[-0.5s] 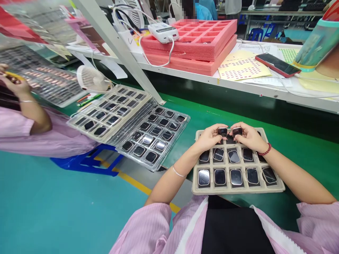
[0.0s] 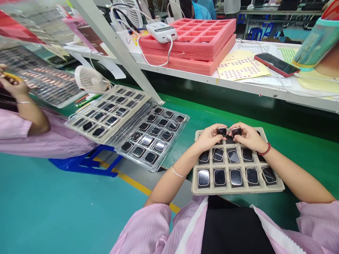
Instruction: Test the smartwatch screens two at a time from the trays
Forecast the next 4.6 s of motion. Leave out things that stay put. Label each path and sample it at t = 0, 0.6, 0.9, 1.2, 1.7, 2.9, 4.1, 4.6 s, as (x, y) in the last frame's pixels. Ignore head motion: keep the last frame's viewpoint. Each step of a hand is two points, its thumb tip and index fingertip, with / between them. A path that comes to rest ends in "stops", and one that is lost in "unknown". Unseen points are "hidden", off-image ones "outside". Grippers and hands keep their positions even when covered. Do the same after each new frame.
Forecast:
square smartwatch with black screen: (222, 132) (221, 131) (222, 131) (220, 131) (242, 227) (224, 122) (213, 144) (224, 134)
square smartwatch with black screen: (237, 132) (237, 132) (236, 132) (236, 132) (237, 130) (249, 124) (287, 152) (239, 134)
left hand: (224, 137)/(227, 128) (223, 136)/(227, 127) (223, 135)/(227, 126) (220, 139)/(224, 126) (215, 248)/(264, 228) (228, 132)/(229, 118) (215, 142)/(213, 128) (229, 142)/(228, 132)
right hand: (235, 138)/(230, 131) (234, 138)/(230, 131) (234, 138)/(230, 130) (234, 138)/(230, 130) (237, 128)/(231, 124) (247, 126)/(241, 115) (272, 154)/(258, 135) (237, 137)/(232, 129)

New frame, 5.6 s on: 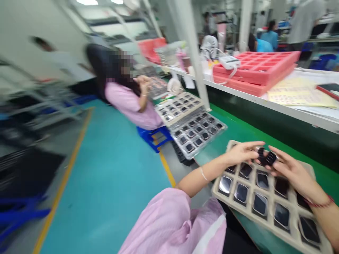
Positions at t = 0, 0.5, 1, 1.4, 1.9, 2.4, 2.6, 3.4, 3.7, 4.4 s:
square smartwatch with black screen: (262, 155) (260, 157) (259, 159) (261, 157) (255, 153) (251, 154) stops
square smartwatch with rose-gold case: (281, 163) (281, 163) (281, 163) (281, 163) (281, 163) (281, 163) (281, 163) (282, 147) (283, 146) (286, 148)
square smartwatch with rose-gold case: (299, 169) (299, 169) (299, 169) (299, 169) (299, 169) (299, 169) (299, 169) (298, 157) (291, 154) (303, 156)

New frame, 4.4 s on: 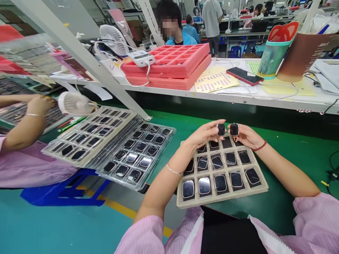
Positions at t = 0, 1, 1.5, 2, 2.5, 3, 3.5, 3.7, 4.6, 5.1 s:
left hand: (222, 129)/(225, 121) (221, 130)/(225, 128) (222, 134)/(224, 130) (221, 134)/(224, 130) (222, 134)/(225, 130) (222, 137)/(223, 129) (220, 135)/(222, 129) (220, 136)/(222, 127) (220, 136)/(223, 126) (221, 132)/(224, 129)
right hand: (237, 128)/(229, 128) (230, 131)/(227, 130) (228, 134)/(226, 131) (228, 134)/(226, 132) (227, 135)/(225, 132) (229, 137)/(225, 128) (229, 137)/(225, 130) (229, 139)/(224, 129) (229, 138)/(226, 127) (229, 134)/(225, 130)

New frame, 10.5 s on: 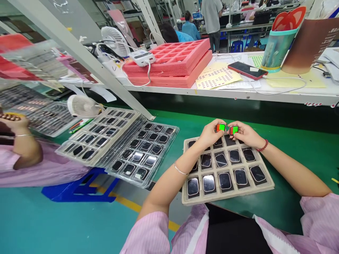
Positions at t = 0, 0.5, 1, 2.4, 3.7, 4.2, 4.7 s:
square smartwatch with rose-gold case: (221, 128) (222, 128) (223, 130) (222, 129) (219, 120) (221, 125) (223, 128)
square smartwatch with rose-gold case: (234, 131) (234, 131) (236, 131) (234, 129) (239, 120) (235, 126) (235, 130)
left hand: (222, 133)/(225, 125) (223, 134)/(227, 125) (226, 132)/(228, 127) (222, 133)/(226, 125) (214, 114)/(225, 122) (225, 134)/(225, 121) (224, 132)/(228, 124)
right hand: (232, 137)/(228, 128) (231, 137)/(228, 127) (231, 133)/(230, 130) (234, 135)/(229, 125) (244, 114)/(231, 123) (232, 134)/(231, 123) (232, 135)/(230, 127)

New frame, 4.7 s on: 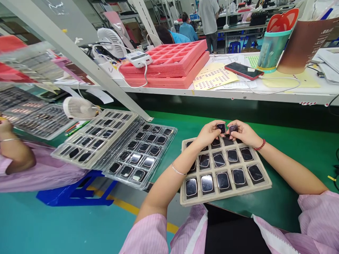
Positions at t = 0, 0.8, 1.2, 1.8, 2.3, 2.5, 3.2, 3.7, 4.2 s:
square smartwatch with rose-gold case: (221, 128) (221, 129) (220, 131) (221, 130) (220, 130) (221, 129) (221, 129) (219, 128) (238, 204)
left hand: (222, 132)/(226, 124) (221, 134)/(226, 125) (223, 131)/(226, 127) (220, 133)/(225, 126) (220, 134)/(225, 126) (220, 134)/(225, 127) (221, 134)/(226, 125) (218, 135)/(222, 123) (216, 214)/(245, 196)
right hand: (230, 135)/(228, 127) (230, 135)/(228, 128) (231, 132)/(228, 127) (231, 134)/(228, 127) (230, 136)/(227, 128) (231, 133)/(227, 128) (230, 135)/(227, 129) (231, 136)/(228, 128) (232, 128)/(227, 122)

